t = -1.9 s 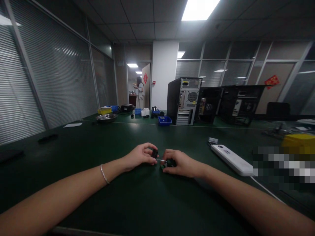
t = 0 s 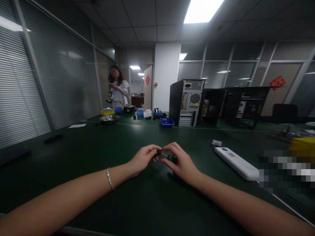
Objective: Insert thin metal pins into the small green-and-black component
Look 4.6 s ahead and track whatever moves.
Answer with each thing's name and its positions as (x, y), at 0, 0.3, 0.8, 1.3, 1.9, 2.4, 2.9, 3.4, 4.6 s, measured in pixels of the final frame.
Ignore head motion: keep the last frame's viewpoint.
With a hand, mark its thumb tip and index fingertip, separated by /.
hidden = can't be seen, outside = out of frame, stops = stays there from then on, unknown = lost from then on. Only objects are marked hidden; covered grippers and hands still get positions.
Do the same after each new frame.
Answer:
left hand: (159, 150)/(163, 151) (162, 157)/(165, 151) (161, 158)/(165, 154) (161, 159)/(165, 155) (160, 159)/(164, 154) (161, 159)/(165, 154) (161, 160)/(165, 154) (160, 153)/(163, 148) (159, 153)/(160, 147)
right hand: (164, 160)/(162, 152) (167, 157)/(165, 157) (168, 159)/(164, 159) (167, 160)/(162, 160) (166, 159)/(162, 161) (167, 159)/(163, 161) (167, 159)/(163, 163) (165, 159)/(162, 162) (168, 158)/(167, 161)

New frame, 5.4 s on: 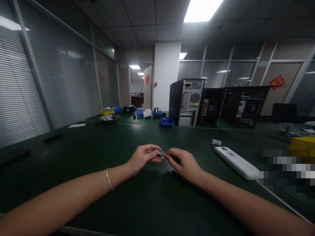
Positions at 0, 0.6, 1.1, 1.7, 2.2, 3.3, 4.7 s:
small screwdriver with black-green handle: (171, 157) (171, 157) (171, 157) (171, 159) (169, 163) (171, 156) (168, 155)
small black plastic housing: (159, 153) (159, 155) (155, 158) (156, 167) (155, 166) (159, 154) (154, 152)
small green circuit board: (159, 153) (160, 155) (157, 157) (162, 166) (162, 166) (162, 155) hidden
left hand: (160, 152)/(162, 150) (160, 152)/(161, 150) (158, 154)/(160, 154) (160, 160)/(161, 160) (155, 175)/(159, 162) (163, 162)/(161, 150) (156, 152)/(160, 152)
right hand: (168, 157)/(166, 160) (168, 157)/(166, 161) (169, 158)/(167, 161) (168, 160)/(166, 162) (170, 168)/(160, 166) (164, 158)/(162, 153) (166, 155)/(166, 162)

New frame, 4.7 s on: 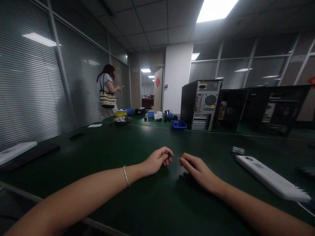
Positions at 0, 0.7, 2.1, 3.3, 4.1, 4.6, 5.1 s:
small screwdriver with black-green handle: (183, 160) (189, 162) (188, 164) stops
small black plastic housing: (168, 156) (173, 159) (173, 160) (173, 158) (173, 160) (173, 156) (173, 160)
left hand: (170, 155)/(174, 156) (176, 162)/(179, 156) (176, 165)/(179, 159) (176, 162)/(178, 155) (177, 164)/(179, 158) (174, 156)/(176, 152) (177, 165)/(179, 155)
right hand: (181, 160)/(181, 168) (185, 163)/(180, 162) (182, 163)/(178, 166) (183, 162)/(178, 164) (182, 164)/(178, 166) (181, 161)/(174, 161) (181, 163)/(174, 164)

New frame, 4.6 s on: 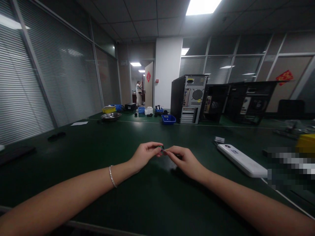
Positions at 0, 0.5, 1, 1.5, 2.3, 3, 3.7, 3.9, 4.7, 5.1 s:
small black plastic housing: (160, 149) (161, 153) (160, 151) (160, 150) (160, 151) (161, 153) (161, 153) (162, 154) (160, 153) (159, 166)
small green circuit board: (161, 148) (162, 152) (160, 149) (160, 148) (160, 150) (161, 151) (161, 151) (161, 152) (161, 151) (163, 165)
left hand: (162, 149)/(164, 145) (164, 158)/(166, 148) (163, 153)/(163, 148) (162, 153)/(163, 147) (163, 154)/(165, 148) (164, 156)/(166, 150) (165, 156)/(166, 151) (165, 155)/(166, 150) (162, 151)/(166, 148) (163, 160)/(168, 165)
right hand: (167, 154)/(161, 154) (167, 156)/(161, 157) (170, 153)/(166, 155) (171, 156)/(167, 157) (171, 155)/(166, 156) (170, 155)/(166, 157) (169, 156)/(164, 158) (169, 156)/(164, 158) (170, 156)/(167, 159) (171, 154)/(168, 157)

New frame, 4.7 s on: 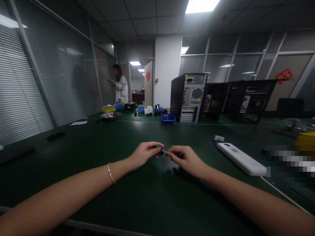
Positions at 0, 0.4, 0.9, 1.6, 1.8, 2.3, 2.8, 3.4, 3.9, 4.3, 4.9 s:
small black plastic housing: (160, 151) (159, 165) (160, 165) (159, 158) (161, 158) (160, 160) (160, 161) (162, 160) (156, 149) (159, 152) (159, 152)
small green circuit board: (161, 150) (162, 164) (167, 168) (166, 159) (166, 156) (164, 158) (163, 160) hidden hidden hidden (159, 152)
left hand: (162, 150)/(166, 147) (163, 159)/(168, 164) (162, 154)/(166, 157) (160, 163)/(166, 154) (162, 154)/(167, 154) (163, 152)/(166, 160) (164, 152)/(168, 162) (167, 157)/(170, 156) (159, 144)/(164, 147) (162, 148)/(166, 154) (163, 156)/(167, 153)
right hand: (169, 155)/(166, 158) (171, 152)/(168, 156) (171, 153)/(169, 155) (170, 162)/(168, 164) (171, 156)/(168, 159) (168, 155)/(166, 156) (166, 157)/(164, 156) (166, 155)/(164, 155) (166, 154)/(164, 153) (168, 154)/(167, 157) (170, 155)/(169, 159)

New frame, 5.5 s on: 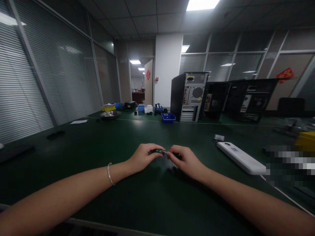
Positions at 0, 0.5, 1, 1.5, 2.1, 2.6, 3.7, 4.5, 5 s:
left hand: (162, 155)/(167, 151) (163, 154)/(167, 151) (163, 154)/(166, 147) (161, 150)/(167, 145) (162, 157)/(167, 146) (161, 154)/(161, 146) (162, 154)/(164, 149) stops
right hand: (168, 155)/(168, 160) (168, 155)/(167, 160) (168, 154)/(167, 159) (167, 152)/(164, 155) (165, 153)/(163, 157) (167, 154)/(164, 156) (167, 155)/(162, 156) stops

